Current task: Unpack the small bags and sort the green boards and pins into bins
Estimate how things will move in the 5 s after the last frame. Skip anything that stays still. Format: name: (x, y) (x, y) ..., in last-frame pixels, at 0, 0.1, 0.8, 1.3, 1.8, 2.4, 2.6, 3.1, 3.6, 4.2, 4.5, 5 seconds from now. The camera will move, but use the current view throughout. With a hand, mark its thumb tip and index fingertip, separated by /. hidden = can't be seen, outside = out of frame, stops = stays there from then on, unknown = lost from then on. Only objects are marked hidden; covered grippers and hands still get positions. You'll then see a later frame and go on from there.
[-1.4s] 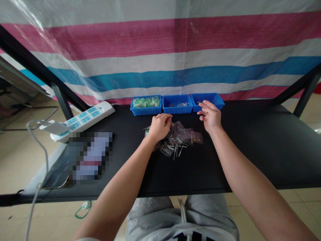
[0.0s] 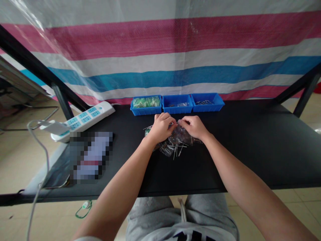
thin metal pin: hidden hidden (177, 119) (177, 118) (201, 101) hidden hidden hidden hidden hidden hidden hidden
left hand: (176, 125)/(175, 125) (176, 124)/(175, 123) (173, 117)/(172, 123) (173, 119)/(173, 119) (171, 119)/(171, 113) (165, 118)/(167, 116) (164, 119)/(168, 117) (168, 123)/(168, 122) (167, 122)/(169, 124) (167, 125)/(168, 127) (173, 121)/(174, 123) (175, 118)/(173, 122)
right hand: (178, 121)/(182, 128) (179, 121)/(182, 127) (179, 118)/(181, 121) (180, 119)/(182, 125) (203, 103)/(202, 107) (199, 106)/(198, 104) (187, 115)/(184, 114) (180, 128)/(176, 123) (180, 129)/(177, 126) (180, 127)/(177, 125) (179, 120)/(180, 126) (179, 119)/(180, 125)

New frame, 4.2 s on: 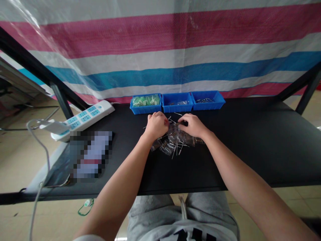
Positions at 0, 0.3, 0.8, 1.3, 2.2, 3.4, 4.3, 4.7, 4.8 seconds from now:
thin metal pin: hidden (177, 120) (177, 118) (177, 117) (202, 101) hidden hidden hidden hidden
left hand: (167, 124)/(168, 126) (173, 120)/(173, 121) (174, 117)/(173, 121) (172, 117)/(172, 119) (168, 119)/(170, 116) (167, 121)/(167, 122) stops
right hand: (180, 126)/(177, 124) (179, 118)/(180, 124) (179, 117)/(180, 124) (178, 117)/(180, 124) (203, 104)/(203, 105) (178, 127)/(178, 123) stops

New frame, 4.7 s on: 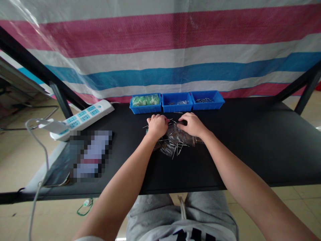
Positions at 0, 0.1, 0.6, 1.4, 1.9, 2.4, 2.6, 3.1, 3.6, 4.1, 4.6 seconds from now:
thin metal pin: hidden hidden hidden (177, 117) (178, 117) (177, 117) (187, 106) (204, 101) hidden hidden hidden
left hand: (167, 120)/(167, 122) (168, 120)/(167, 122) (169, 118)/(168, 120) (173, 116)/(173, 121) (173, 118)/(174, 120) (173, 117)/(173, 116) (171, 116)/(171, 114) (170, 117)/(171, 116) (162, 117)/(166, 113) (166, 119)/(168, 118) (166, 119)/(167, 118)
right hand: (178, 125)/(178, 123) (178, 125)/(178, 123) (178, 121)/(178, 121) (179, 115)/(181, 121) (179, 115)/(181, 121) (179, 115)/(183, 123) (188, 106)/(190, 113) (204, 101)/(205, 103) (196, 104)/(196, 102) (178, 125)/(178, 122) (178, 126)/(177, 124)

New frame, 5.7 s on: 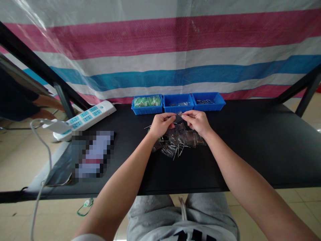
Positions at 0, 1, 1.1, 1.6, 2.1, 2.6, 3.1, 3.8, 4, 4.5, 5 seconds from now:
small clear plastic bag: (179, 116) (178, 119) (178, 118) (177, 114) (186, 101) (184, 103) hidden hidden hidden hidden hidden
small clear plastic bag: hidden hidden hidden hidden hidden hidden hidden (178, 124) (179, 121) (180, 117) (179, 123)
left hand: (177, 118)/(177, 116) (174, 119)/(175, 120) (173, 118)/(175, 119) (172, 117)/(175, 112) (171, 117)/(173, 111) (172, 119)/(174, 114) (171, 121)/(175, 120) (172, 123)/(175, 121) (173, 125)/(177, 119) (176, 119)/(176, 118) (173, 121)/(177, 121)
right hand: (182, 116)/(182, 116) (182, 118)/(181, 117) (183, 118)/(181, 117) (185, 120)/(180, 117) (186, 122)/(186, 100) (187, 116)/(185, 110) (182, 124)/(181, 122) (180, 123)/(182, 122) (181, 118)/(183, 118) (183, 112)/(183, 115) (181, 120)/(181, 118)

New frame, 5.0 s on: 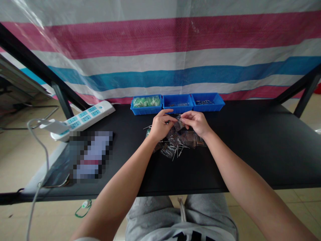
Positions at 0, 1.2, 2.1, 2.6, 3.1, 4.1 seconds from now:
small clear plastic bag: (179, 123) (170, 101) hidden hidden hidden hidden
pile of small bags and pins: (177, 140) (177, 140) (177, 140) (177, 140) (177, 140) (174, 127)
left hand: (172, 121)/(177, 121) (174, 119)/(173, 105) (169, 119)/(170, 112) (170, 122)/(167, 116) (167, 116)/(163, 108) (173, 140)/(173, 119)
right hand: (180, 120)/(181, 118) (180, 118)/(181, 122) (182, 125)/(182, 124) (189, 145)/(183, 130) (184, 133)/(180, 123) (175, 141)/(173, 119)

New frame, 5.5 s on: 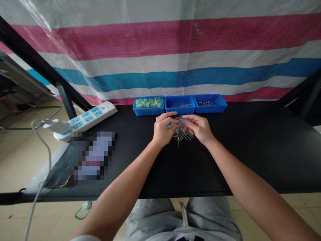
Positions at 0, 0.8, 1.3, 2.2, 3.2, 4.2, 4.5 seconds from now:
small clear plastic bag: (180, 124) (180, 121) (180, 119) (181, 102) hidden hidden hidden
left hand: (177, 122)/(178, 123) (178, 123)/(175, 113) (176, 121)/(170, 111) (168, 120)/(168, 114) (168, 123)/(172, 120) (180, 124)/(179, 123) (179, 123)/(178, 123)
right hand: (183, 121)/(181, 119) (183, 121)/(183, 121) (183, 124)/(182, 121) (190, 109)/(190, 102) (185, 125)/(184, 121) (184, 117)/(184, 119) (183, 119)/(183, 120)

